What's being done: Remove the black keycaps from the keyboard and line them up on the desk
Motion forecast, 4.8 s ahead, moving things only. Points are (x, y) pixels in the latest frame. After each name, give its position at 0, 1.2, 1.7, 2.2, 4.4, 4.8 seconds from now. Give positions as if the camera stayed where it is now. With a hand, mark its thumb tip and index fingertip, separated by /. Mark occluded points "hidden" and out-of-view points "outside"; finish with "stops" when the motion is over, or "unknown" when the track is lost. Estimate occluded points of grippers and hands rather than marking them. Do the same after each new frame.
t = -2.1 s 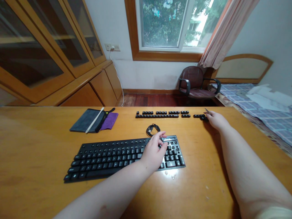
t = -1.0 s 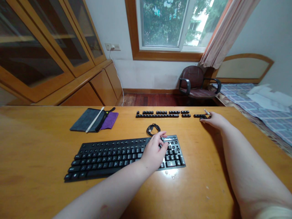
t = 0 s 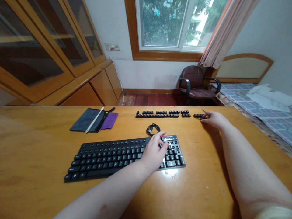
wire keycap puller: (206, 114) (207, 114) (208, 115) (207, 115) (211, 106) (179, 138)
right hand: (201, 121)/(204, 119) (203, 121)/(204, 119) (204, 121)/(205, 120) (204, 120)/(204, 119) (204, 108)/(201, 111) (174, 138)/(170, 143)

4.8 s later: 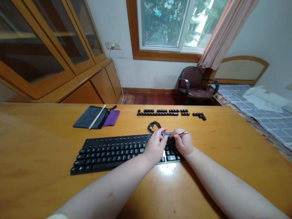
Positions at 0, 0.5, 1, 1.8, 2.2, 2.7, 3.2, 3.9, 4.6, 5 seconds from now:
wire keycap puller: (179, 134) (174, 134) (171, 137) (182, 127) (181, 129) (178, 132) (178, 135) (178, 139) (176, 135) (190, 121)
black keycap: hidden hidden hidden (168, 139) (167, 138) (164, 135) (162, 134) (162, 134) (163, 132) (179, 118)
left hand: (165, 137)/(167, 130) (165, 138)/(166, 130) (165, 137)/(166, 131) (171, 145)/(172, 135) (170, 142)/(170, 134) (165, 138)/(167, 134) (164, 136)/(165, 132) (163, 134)/(163, 131) (161, 133)/(161, 131) (162, 134)/(161, 129)
right hand: (174, 134)/(170, 139) (166, 138)/(171, 141) (164, 145)/(165, 143) (177, 125)/(174, 135) (176, 129)/(171, 134) (170, 132)/(168, 135) (169, 136)/(166, 135) (170, 139)/(166, 137) (170, 135)/(166, 132) (181, 121)/(179, 118)

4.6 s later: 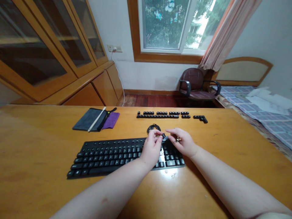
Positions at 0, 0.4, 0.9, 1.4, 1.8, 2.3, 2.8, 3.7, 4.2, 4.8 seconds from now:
wire keycap puller: (177, 139) (191, 124) (203, 121) (203, 120) (203, 119) (205, 118) (206, 117) (207, 118) (207, 118) (210, 117)
black keycap: (163, 135) (179, 121) (198, 122) (198, 121) stops
right hand: (170, 138)/(166, 135) (182, 125)/(180, 121) (199, 124)/(199, 122) (199, 122)/(199, 121) (199, 121)/(199, 120) (201, 119)/(202, 117) (204, 119)/(203, 116) (204, 119)/(204, 117) (204, 119)/(204, 118) (206, 119)/(208, 120)

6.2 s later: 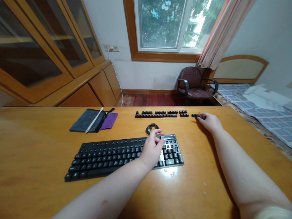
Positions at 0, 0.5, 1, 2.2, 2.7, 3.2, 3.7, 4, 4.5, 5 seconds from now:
wire keycap puller: (202, 117) (203, 116) (205, 114) (198, 116) (169, 135) (170, 143) (176, 137) (178, 131) (176, 133) (176, 134)
left hand: (163, 139)/(162, 132) (163, 139)/(162, 132) (163, 139)/(162, 132) (162, 139)/(162, 132) (160, 136)/(162, 132) (160, 136)/(162, 132) (162, 137)/(164, 133) (166, 143)/(166, 134) (166, 142)/(167, 137) (165, 139)/(167, 137)
right hand: (198, 118)/(198, 116) (199, 118)/(200, 116) (202, 115)/(201, 111) (201, 110)/(190, 114) (164, 140)/(164, 143) (164, 148)/(163, 148) (169, 142)/(166, 143) (172, 133)/(168, 136) (169, 136)/(167, 137) (169, 137)/(165, 138)

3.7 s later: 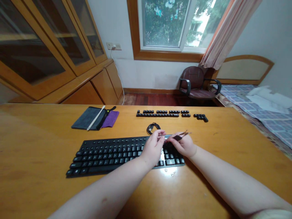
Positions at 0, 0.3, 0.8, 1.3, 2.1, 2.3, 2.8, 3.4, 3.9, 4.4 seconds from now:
wire keycap puller: (177, 137) (180, 131) (177, 133) (177, 134) (178, 134) (178, 134) (180, 136) (180, 136) (180, 138) (180, 135)
black keycap: hidden (166, 141) (164, 138) (162, 138) (163, 135) (163, 135) (165, 137) (166, 137) (165, 138) (167, 137)
left hand: (163, 137)/(165, 133) (167, 143)/(167, 134) (167, 141)/(168, 137) (166, 139)/(168, 137) stops
right hand: (169, 142)/(166, 143) (173, 133)/(169, 136) (170, 136)/(168, 137) (170, 137)/(166, 137) (171, 136)/(166, 135) (170, 137)/(168, 137) (172, 139)/(173, 145) (172, 140)/(173, 145) (169, 142)/(171, 148) (171, 137)/(172, 144)

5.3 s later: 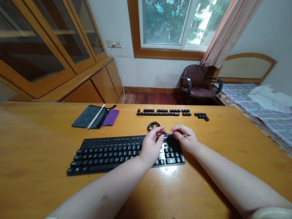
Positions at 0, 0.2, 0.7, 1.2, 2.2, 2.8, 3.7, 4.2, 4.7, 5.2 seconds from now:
wire keycap puller: (179, 135) (176, 139) (198, 115) (200, 118) (201, 116) (203, 114) (173, 137) (173, 152) (182, 137) (177, 139)
black keyboard: (128, 153) (128, 153) (128, 153) (128, 153) (128, 153) (128, 153) (126, 155) (124, 155) (134, 153) (135, 152)
black keycap: (165, 134) (166, 137) (193, 116) (196, 119) stops
left hand: (163, 136)/(164, 129) (164, 136)/(164, 127) (164, 137)/(162, 127) (164, 137)/(163, 128) (164, 138)/(163, 128) (164, 138)/(163, 129) (152, 129)/(156, 127) (149, 131)/(153, 128) (166, 142)/(168, 134) (171, 150)/(164, 134)
right hand: (175, 134)/(171, 133) (170, 141)/(164, 134) (193, 118)/(194, 115) (198, 120)/(197, 117) (197, 117)/(199, 116) (199, 114)/(200, 114) (170, 138)/(166, 135) (165, 155)/(158, 147) (175, 138)/(170, 137) (170, 141)/(168, 143)

